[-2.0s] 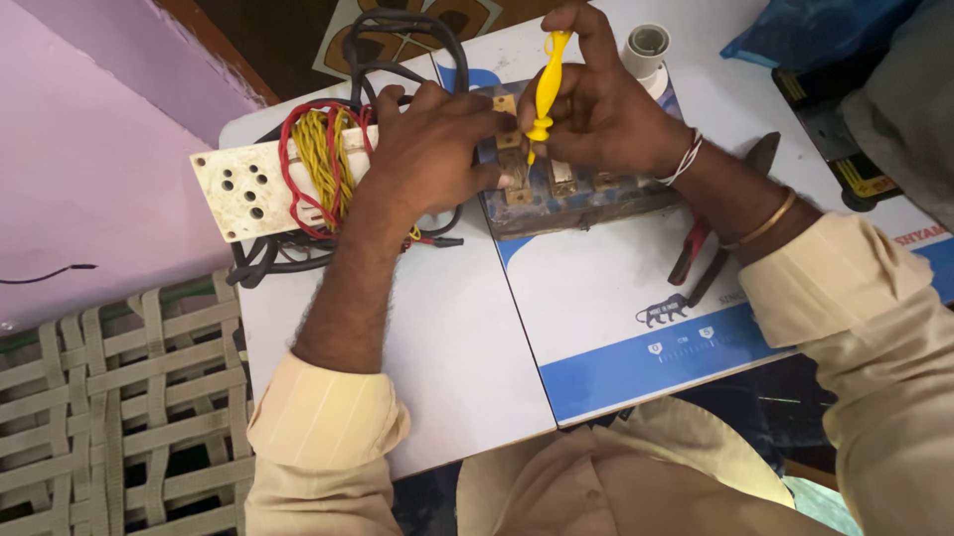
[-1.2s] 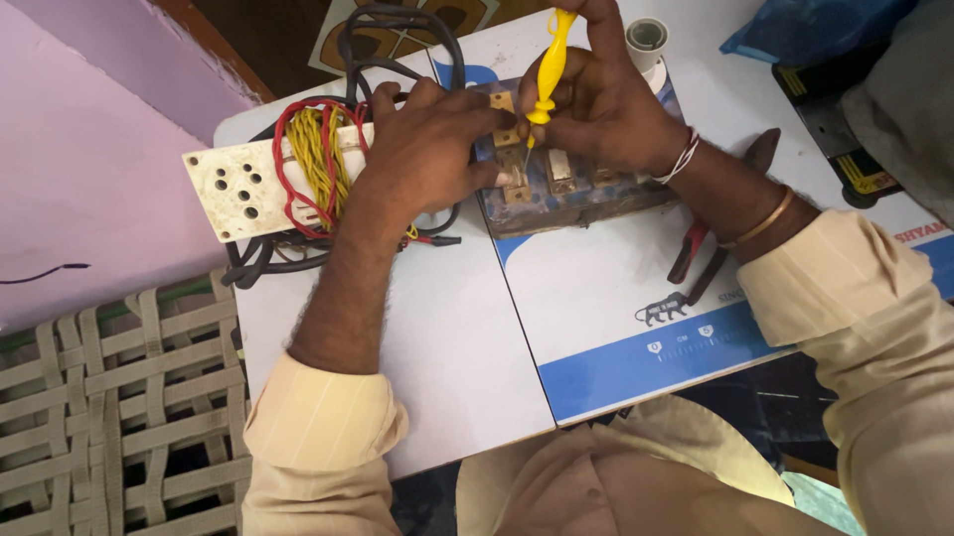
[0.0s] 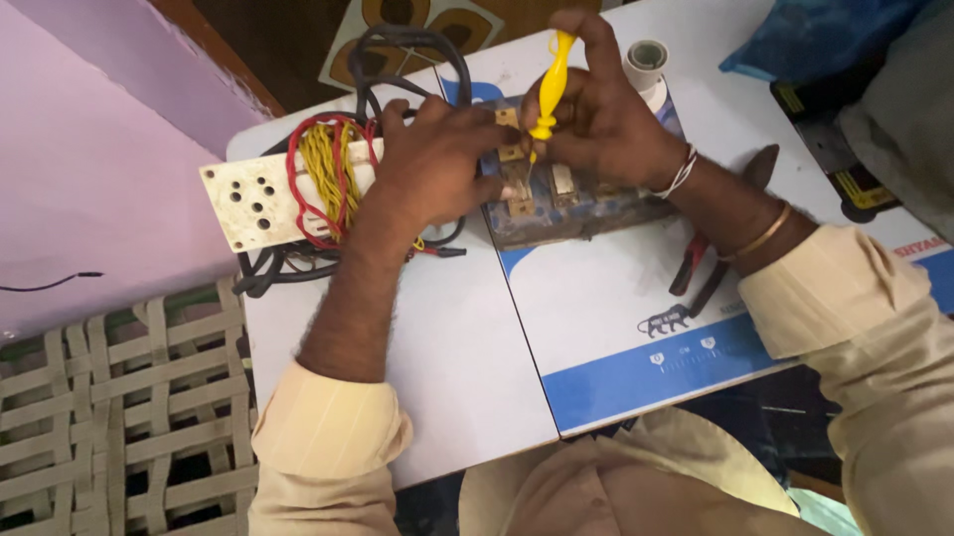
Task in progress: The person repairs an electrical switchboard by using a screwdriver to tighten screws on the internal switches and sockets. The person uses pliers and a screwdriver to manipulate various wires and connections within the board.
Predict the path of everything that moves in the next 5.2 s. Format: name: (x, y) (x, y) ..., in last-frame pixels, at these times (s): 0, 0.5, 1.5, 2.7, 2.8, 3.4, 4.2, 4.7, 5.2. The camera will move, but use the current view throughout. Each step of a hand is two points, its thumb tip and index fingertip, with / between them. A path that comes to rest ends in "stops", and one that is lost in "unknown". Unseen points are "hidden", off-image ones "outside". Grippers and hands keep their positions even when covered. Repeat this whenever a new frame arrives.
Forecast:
yellow tester screwdriver: (550, 91) (548, 93) (541, 101) (562, 120) (573, 100) (572, 95) (570, 98) (562, 87) (536, 98)
right hand: (538, 150)/(552, 32) (538, 151)/(551, 32) (541, 162)/(541, 42) (566, 177)/(548, 54) (565, 158)/(565, 30) (561, 154)/(567, 32) (567, 159)/(566, 35) (551, 143)/(565, 32) (532, 153)/(538, 33)

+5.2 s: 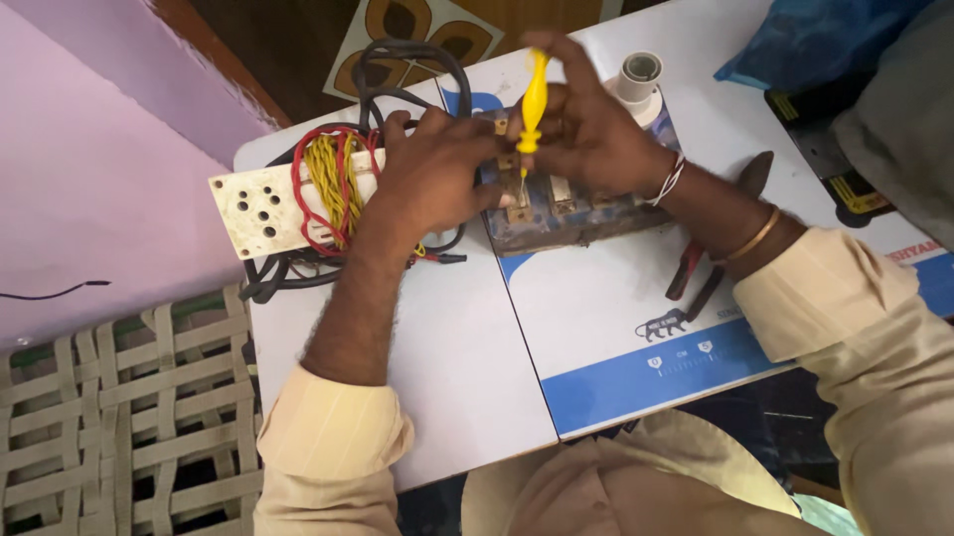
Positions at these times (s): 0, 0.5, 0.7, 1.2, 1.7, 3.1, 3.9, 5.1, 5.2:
yellow tester screwdriver: (532, 107) (557, 69) (557, 72) (551, 81) (548, 87) (572, 134) (561, 168) stops
red-handled screwdriver: (694, 231) (694, 231) (694, 231) (694, 231) (694, 231) (694, 231) (701, 225) (664, 53) (590, 57)
metal screwdriver shaft: hidden hidden hidden hidden hidden hidden hidden (610, 154) (556, 160)
left hand: (499, 204)/(500, 155) (514, 212)/(504, 149) (510, 191)/(505, 147) (482, 172)/(506, 127) (478, 176)/(494, 128) (478, 185)/(491, 131) (476, 183)/(493, 128) (496, 180)/(491, 136) (498, 181)/(491, 134)
right hand: (529, 161)/(533, 44) (541, 126)/(580, 6) (541, 129)/(577, 10) (542, 137)/(566, 8) (540, 138)/(557, 19) (566, 168)/(552, 104) (720, 200)/(713, 184) (654, 98)/(639, 64) (583, 102)/(577, 45)

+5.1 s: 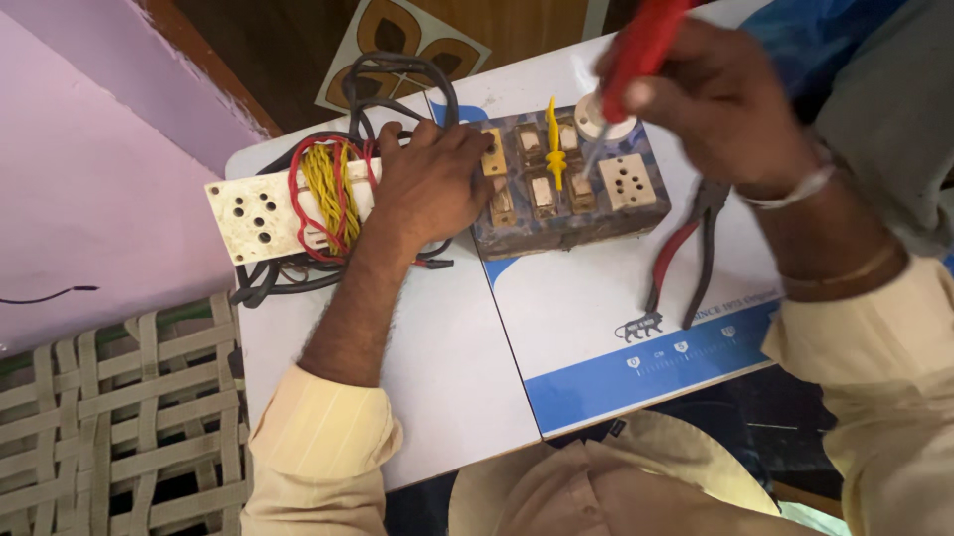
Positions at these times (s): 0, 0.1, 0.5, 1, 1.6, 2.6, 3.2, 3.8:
red-handled screwdriver: (638, 54) (575, 59) (532, 97) (523, 119) (512, 131) (539, 69) (501, 73) (498, 88)
metal screwdriver shaft: (593, 152) (544, 159) (507, 184) (506, 195) (501, 197) (504, 146) (495, 150) (490, 155)
left hand: (487, 183)/(482, 141) (488, 184)/(482, 140) (490, 184)/(479, 146) (492, 186)/(482, 144) (481, 187)/(485, 146) (475, 192)/(486, 141) (468, 197)/(487, 142) (469, 198)/(486, 143)
right hand: (632, 100)/(618, 69) (568, 105)/(562, 52) (525, 133)/(548, 33) (520, 158)/(528, 55) (516, 168)/(504, 80) (534, 102)/(568, 19) (496, 110)/(508, 15) (504, 122)/(482, 34)

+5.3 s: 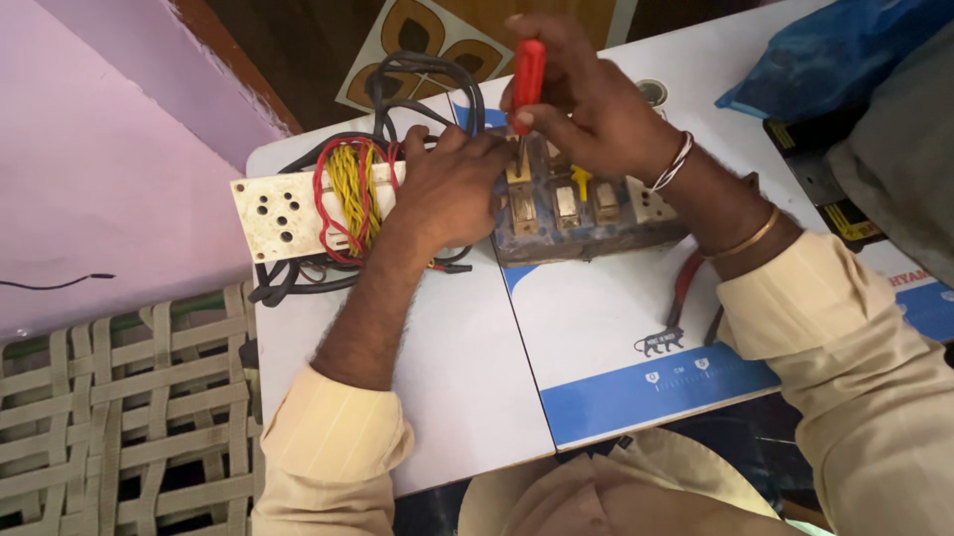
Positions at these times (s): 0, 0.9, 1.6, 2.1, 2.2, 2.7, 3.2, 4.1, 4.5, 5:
red-handled screwdriver: (526, 85) (566, 35) (551, 42) (518, 39) (520, 39) (503, 33) (584, 46) (577, 91) (583, 88) (562, 119)
metal screwdriver shaft: (520, 155) (535, 102) (524, 115) (515, 113) (515, 115) (509, 114) (561, 124) (551, 179) (554, 177) (529, 204)
left hand: (495, 202)/(509, 150) (491, 209)/(500, 116) (493, 212)/(504, 153) (492, 206)/(506, 150) (493, 209)/(505, 148) (493, 207)/(503, 147) (492, 211)/(501, 154) (519, 192)/(500, 149) (522, 214)/(498, 153) (508, 194)/(498, 152)
right hand: (518, 120)/(522, 28) (552, 56)/(576, 16) (539, 68)/(561, 7) (524, 63)/(501, 23) (523, 66)/(499, 29) (499, 74)/(498, 11) (578, 60)/(579, 32) (568, 117)/(597, 32) (574, 112)/(608, 29) (554, 151)/(583, 56)

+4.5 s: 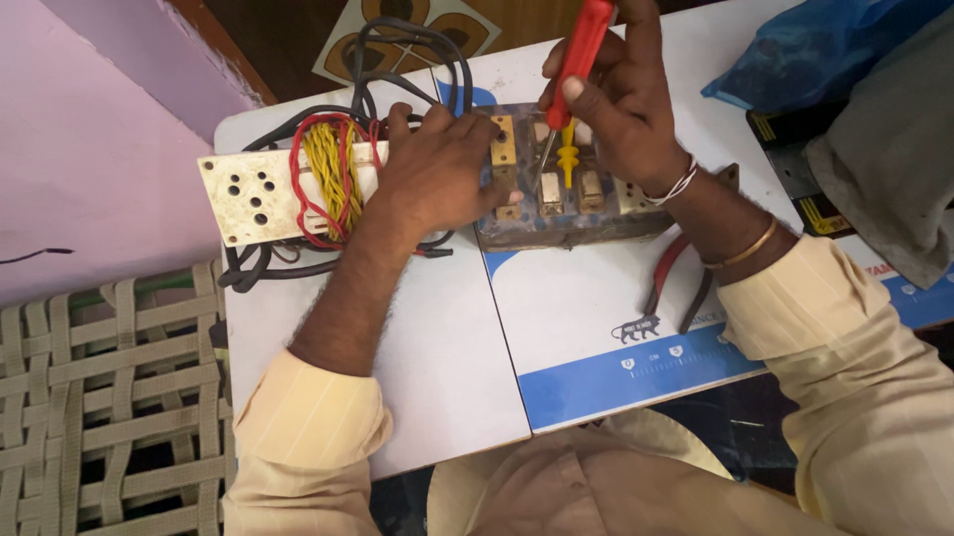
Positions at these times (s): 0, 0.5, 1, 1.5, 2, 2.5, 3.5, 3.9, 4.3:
red-handled screwdriver: (577, 63) (555, 94) (578, 60) (605, 41) (619, 33) (624, 31) (612, 35) (604, 43) (598, 50)
metal screwdriver shaft: (544, 155) (519, 183) (529, 159) (532, 115) (534, 112) (543, 111) (540, 136) (538, 141) (538, 149)
left hand: (509, 194)/(484, 130) (495, 173)/(485, 129) (501, 170)/(490, 130) (512, 146)/(504, 136) (499, 147)/(498, 139) (520, 139)/(514, 123) (478, 180)/(478, 121) (483, 178)/(484, 132) (489, 156)/(483, 126)
right hand: (566, 88)/outside (546, 127)/(579, 27) (564, 89)/outside (583, 55)/outside (599, 49)/outside (601, 46)/outside (600, 54)/outside (594, 60)/outside (588, 65)/outside

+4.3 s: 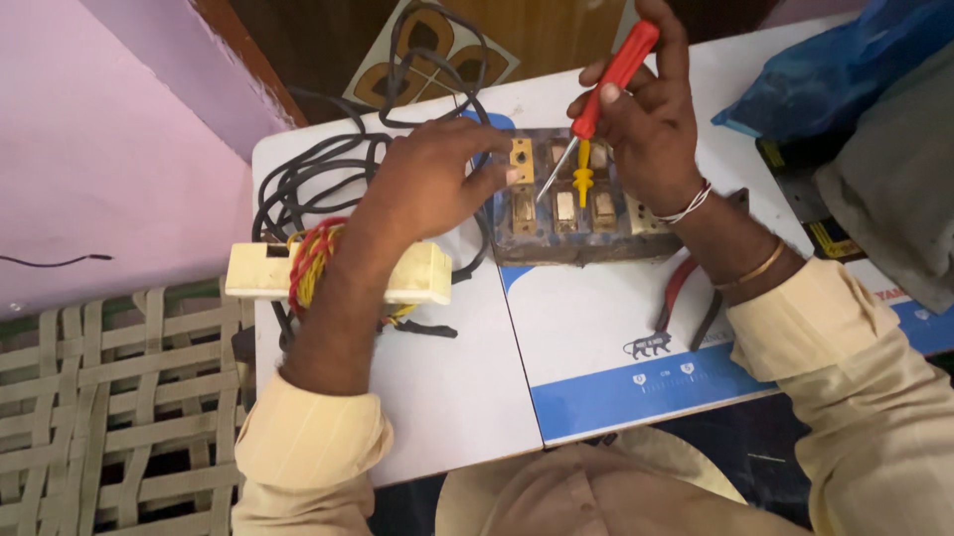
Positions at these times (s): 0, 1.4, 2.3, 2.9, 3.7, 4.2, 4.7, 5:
red-handled screwdriver: (616, 79) (490, 108) (436, 141) (489, 96) (628, 37) (586, 90) (555, 116) (583, 91)
metal screwdriver shaft: (556, 170) hidden hidden hidden (568, 126) (409, 112) (415, 157) (436, 125)
white extension board wrapped in wires: (331, 271) (331, 271) (363, 231) (363, 213) (344, 231) stops
left hand: (508, 175)/(504, 146) (393, 53)/(373, 15) (352, 229)/(319, 124) (383, 230)/(325, 142) (532, 187)/(531, 191) (473, 128)/(462, 117) (481, 144)/(464, 135) (444, 133)/(448, 120)
right hand: (606, 92)/(649, 16) (460, 225)/(457, 110) (430, 235)/(422, 168) (486, 115)/(452, 60) (645, 29)/outside (598, 79)/(617, 43) (571, 108)/(574, 84) (586, 96)/(598, 65)

